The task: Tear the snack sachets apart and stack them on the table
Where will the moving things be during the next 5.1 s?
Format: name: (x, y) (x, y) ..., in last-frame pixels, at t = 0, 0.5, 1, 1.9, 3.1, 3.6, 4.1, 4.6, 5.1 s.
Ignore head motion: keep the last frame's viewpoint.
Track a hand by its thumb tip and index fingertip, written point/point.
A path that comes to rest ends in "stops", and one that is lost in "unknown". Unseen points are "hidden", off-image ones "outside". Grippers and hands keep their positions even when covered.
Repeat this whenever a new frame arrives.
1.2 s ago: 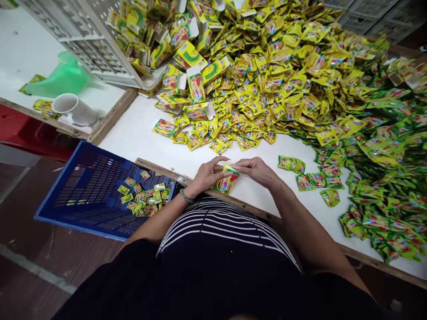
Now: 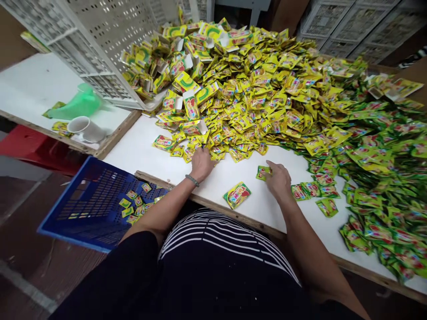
small yellow-green snack box: (193, 129) (193, 129) (193, 129) (222, 155) (216, 187) (217, 190) stops
green snack sachet: (264, 172) (235, 173) (230, 175) (252, 150) hidden hidden hidden hidden hidden
left hand: (216, 161)/(209, 154) (231, 167)/(223, 170) (232, 180)/(224, 171) (218, 155)/(215, 153) (216, 188)/(211, 178) (215, 190)/(216, 179) (216, 190)/(219, 181) (217, 191)/(213, 177) (217, 190)/(218, 176)
right hand: (263, 171)/(265, 163) (234, 171)/(234, 171) (229, 172)/(230, 165) (247, 152)/(246, 149) (222, 174)/(219, 172) (226, 175)/(226, 173) (223, 183)/(222, 182) (222, 180)/(222, 181) (223, 184)/(220, 183)

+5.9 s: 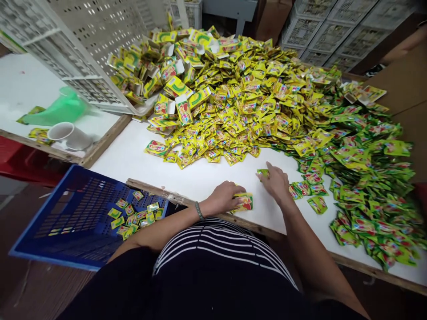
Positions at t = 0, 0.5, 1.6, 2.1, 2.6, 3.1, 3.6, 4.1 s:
small yellow-green snack box: hidden hidden (148, 131) (206, 168) (215, 186) (214, 187) (213, 195) (218, 187)
green snack sachet: (264, 173) (253, 174) hidden (256, 169) (242, 169) (223, 170) (217, 176) (224, 170)
left hand: (244, 200)/(247, 193) (169, 131)/(153, 116) (148, 143)/(138, 135) (209, 162)/(202, 156) (223, 177)/(218, 173) (220, 177)/(216, 173) (220, 186)/(218, 178) (226, 184)/(220, 172)
right hand: (259, 172)/(265, 163) (250, 173)/(255, 165) unknown

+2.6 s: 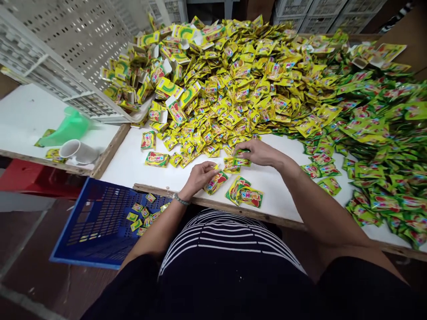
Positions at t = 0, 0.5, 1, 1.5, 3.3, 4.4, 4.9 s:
small yellow-green snack box: (216, 181) (215, 183) (215, 190) (218, 182) (217, 188) (217, 190) (218, 191)
green snack sachet: (240, 161) (221, 164) (215, 172) (221, 165) hidden hidden hidden
left hand: (222, 172)/(218, 169) (218, 172)/(215, 168) (220, 181)/(218, 173) (224, 179)/(218, 167) (217, 187)/(208, 176) (219, 188)/(210, 177) (219, 187)/(211, 174)
right hand: (238, 157)/(235, 158) (217, 159)/(219, 161) (220, 170)/(216, 170) (225, 165)/(221, 161) (223, 173)/(221, 169) (220, 177)/(219, 178) (220, 185)/(214, 178)

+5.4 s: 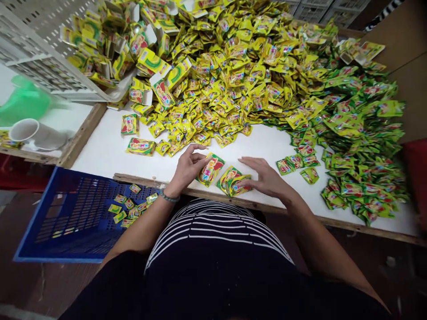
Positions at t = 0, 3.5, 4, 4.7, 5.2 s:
small yellow-green snack box: (141, 147) (205, 176) (216, 174) (223, 178) (214, 175)
yellow snack sachet: hidden (250, 158) (239, 160) (231, 165) (221, 165)
left hand: (213, 160)/(206, 151) (208, 174)/(197, 155) (222, 180)/(211, 166) (231, 172)/(223, 166) (220, 168)/(213, 164)
right hand: (237, 181)/(235, 161) (247, 159)/(247, 153) (237, 160)/(239, 154) (231, 166)/(228, 161) (238, 163)/(246, 165)

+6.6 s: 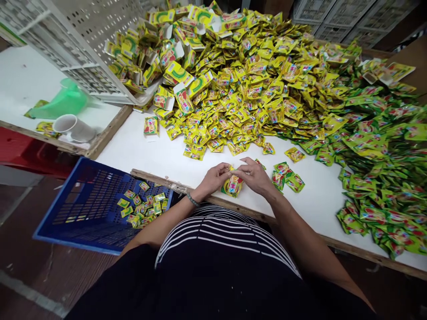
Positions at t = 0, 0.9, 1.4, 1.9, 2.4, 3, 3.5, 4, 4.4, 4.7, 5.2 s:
green snack sachet: (260, 165) (260, 165) (260, 165) (260, 165) (260, 165) (247, 166) (234, 168) (229, 164) (230, 167) (227, 171) (228, 171)
yellow snack sachet: hidden hidden hidden hidden hidden hidden (265, 141) (246, 152) (232, 161) (233, 165) (235, 167)
left hand: (236, 174)/(232, 171) (228, 179)/(228, 177) (229, 180)/(223, 171) (228, 179)/(228, 173) (229, 173)/(230, 171) (242, 171)/(237, 167) (238, 165)/(229, 169) (231, 159)/(225, 164) (233, 160)/(223, 161) (232, 162)/(225, 166) (156, 126)/(141, 123)
right hand: (232, 169)/(234, 176) (233, 177)/(236, 174) (231, 172)/(229, 174) (231, 180)/(228, 176) (250, 165)/(246, 164) (239, 171)/(244, 171) (261, 145)/(260, 142) unknown

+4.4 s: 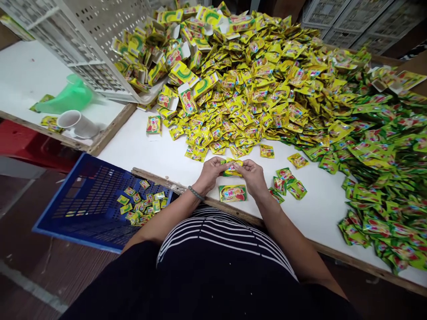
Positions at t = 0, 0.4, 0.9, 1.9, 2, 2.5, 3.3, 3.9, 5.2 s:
small yellow-green snack box: (153, 125) (153, 125) (149, 124) (166, 153) (167, 156) (214, 169) (219, 173) (225, 174) hidden
green snack sachet: (231, 172) (228, 174) (229, 175) (234, 176) (231, 176) (234, 163) (236, 161) (231, 164) hidden
yellow snack sachet: (233, 164) (234, 169) (236, 171) (241, 172) (240, 172) (243, 159) (238, 159) (235, 160) hidden
left hand: (235, 164)/(224, 164) (233, 166)/(226, 169) (158, 126)/(143, 122) (164, 164)/(167, 148) (166, 165)/(165, 152) (219, 170)/(216, 163) (220, 169)/(218, 166) (234, 174)/(233, 168) unknown
right hand: (232, 165)/(239, 167) (228, 170)/(230, 167) (230, 171)/(233, 170) (234, 173)/(237, 171) (233, 172)/(236, 171) (233, 158)/(236, 156) (231, 162)/(232, 161) (233, 165)/(226, 160) (216, 166)/(215, 165)

